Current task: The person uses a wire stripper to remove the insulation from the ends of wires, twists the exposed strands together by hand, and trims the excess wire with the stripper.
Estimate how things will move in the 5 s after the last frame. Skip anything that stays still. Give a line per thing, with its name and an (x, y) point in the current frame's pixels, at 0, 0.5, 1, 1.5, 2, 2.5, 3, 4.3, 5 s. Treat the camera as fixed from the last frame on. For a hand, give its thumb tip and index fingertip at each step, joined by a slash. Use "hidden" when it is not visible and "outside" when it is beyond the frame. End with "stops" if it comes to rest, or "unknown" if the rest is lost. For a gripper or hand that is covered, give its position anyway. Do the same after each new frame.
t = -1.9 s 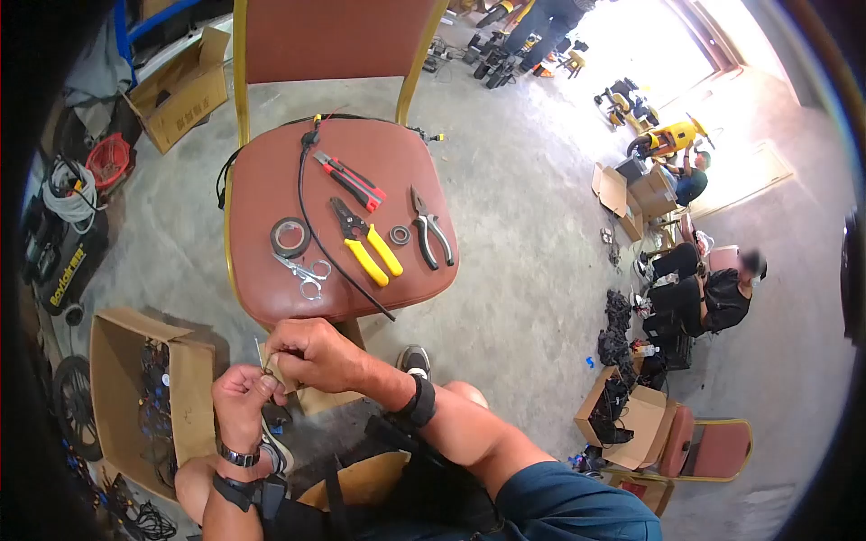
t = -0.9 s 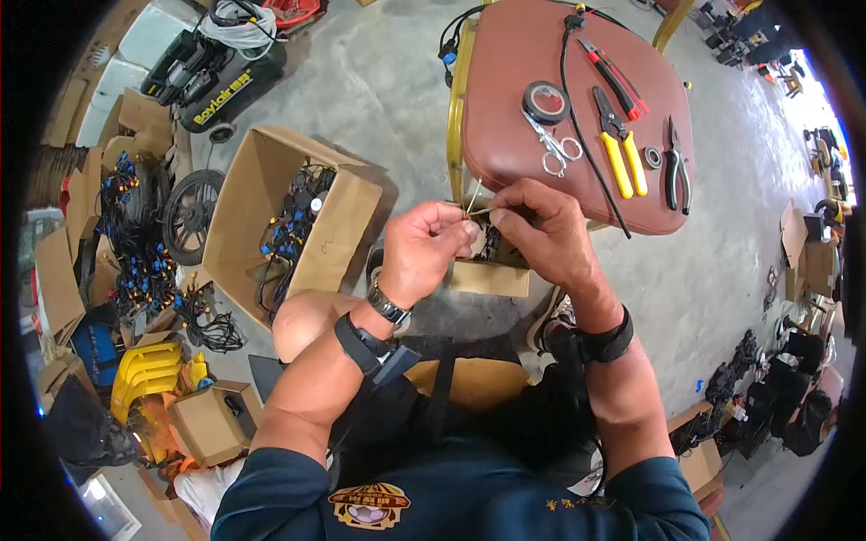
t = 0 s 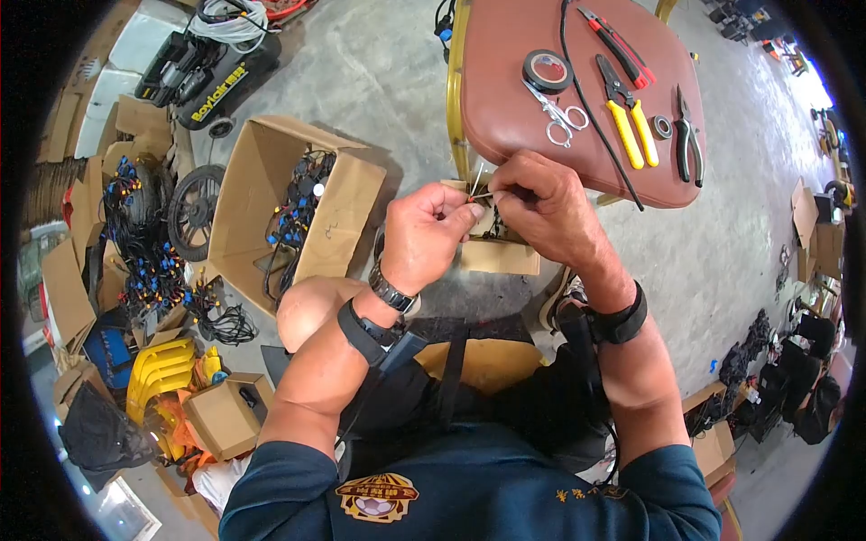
left hand: (474, 208)/(469, 209) (475, 212)/(468, 216) (474, 211)/(469, 212) (472, 199)/(465, 195) (475, 202)/(465, 200) (476, 201)/(468, 199) (475, 203)/(471, 198) (468, 196)/(457, 196) (481, 200)/(461, 202)
right hand: (509, 199)/(501, 188) (506, 199)/(496, 192) (507, 198)/(494, 189) (494, 195)/(493, 184) (494, 193)/(493, 191) (495, 194)/(492, 190) (502, 186)/(493, 185) (499, 207)/(493, 192) (490, 199)/(493, 181)

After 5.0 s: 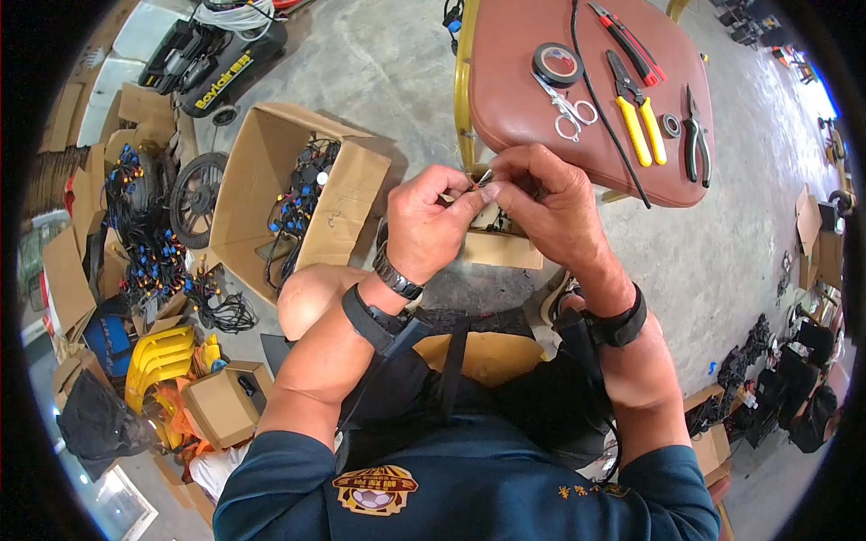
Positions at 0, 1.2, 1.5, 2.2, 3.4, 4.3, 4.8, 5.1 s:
short black cable with blue connector and stripped wire ends: (476, 185) (479, 223) (488, 222) (474, 238) (467, 230) (484, 190) (468, 233) (458, 244)
left hand: (487, 191)/(467, 193) (490, 206)/(482, 199) (493, 207)/(487, 197) (480, 192)/(475, 185) (476, 188)/(472, 179) (488, 198)/(482, 190) stops
right hand: (496, 190)/(500, 171) (503, 198)/(503, 198) (508, 195)/(502, 192) (511, 191)/(504, 196) (503, 201)/(500, 197) (509, 185)/(513, 182) stops

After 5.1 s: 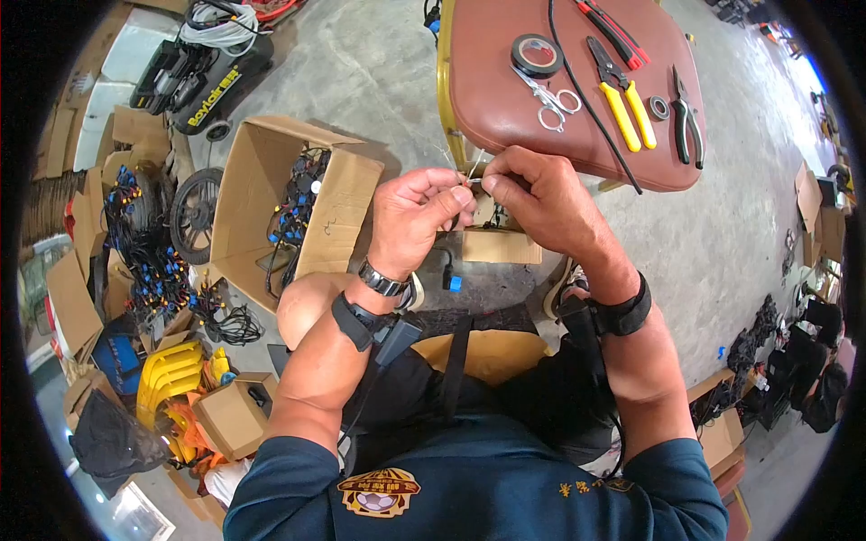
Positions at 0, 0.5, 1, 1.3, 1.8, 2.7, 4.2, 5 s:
short black cable with blue connector and stripped wire ends: (447, 243) (472, 195) (446, 230) (439, 231) (437, 230) (444, 235) stops

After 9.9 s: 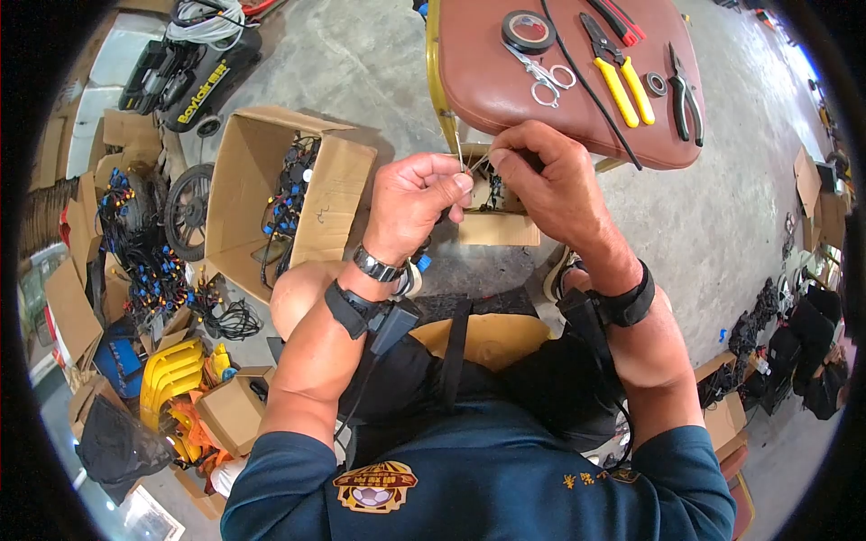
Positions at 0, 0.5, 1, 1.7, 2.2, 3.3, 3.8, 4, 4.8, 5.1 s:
short black cable with blue connector and stripped wire ends: (441, 219) (440, 215) (438, 216) (472, 181) (455, 227) (442, 220) (444, 225) stops
small black heat-shrink sleeve: hidden hidden (517, 179) (483, 174) (483, 168) (487, 170) hidden hidden hidden hidden
right hand: (501, 159)/(502, 151) (523, 183)/(521, 174) (532, 185)/(529, 177) (496, 183)/(493, 168) (501, 177)/(498, 172) (506, 177)/(499, 167) (503, 170)/(502, 163) (505, 174)/(500, 169) (498, 178)/(494, 176) (496, 177)/(494, 176)

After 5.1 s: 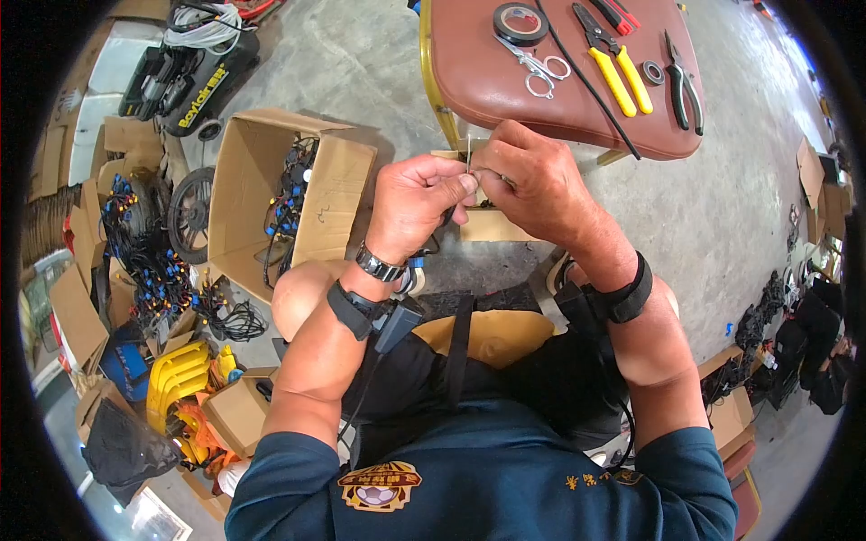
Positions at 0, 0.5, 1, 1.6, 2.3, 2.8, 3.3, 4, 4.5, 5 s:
short black cable with blue connector and stripped wire ends: (445, 222) (470, 218) (460, 178) (459, 166) (473, 177) (461, 168) (455, 170) (469, 170) (475, 181) (476, 191)
left hand: (472, 180)/(472, 176) (466, 178)/(478, 171) (458, 170)/(463, 157) (460, 171)/(459, 158) (471, 183)/(473, 175) (460, 172)/(459, 162) (458, 171)/(458, 161) (466, 177)/(467, 167) (473, 186)/(473, 177) (481, 199)/(478, 193)
right hand: (490, 171)/(488, 169) (485, 171)/(487, 167) (486, 167)/(483, 158) (487, 170)/(483, 163) (493, 161)/(491, 153) (495, 167)/(491, 158) (513, 158)/(508, 149) (500, 157)/(496, 155) (504, 159)/(504, 154) (502, 165)/(503, 162)

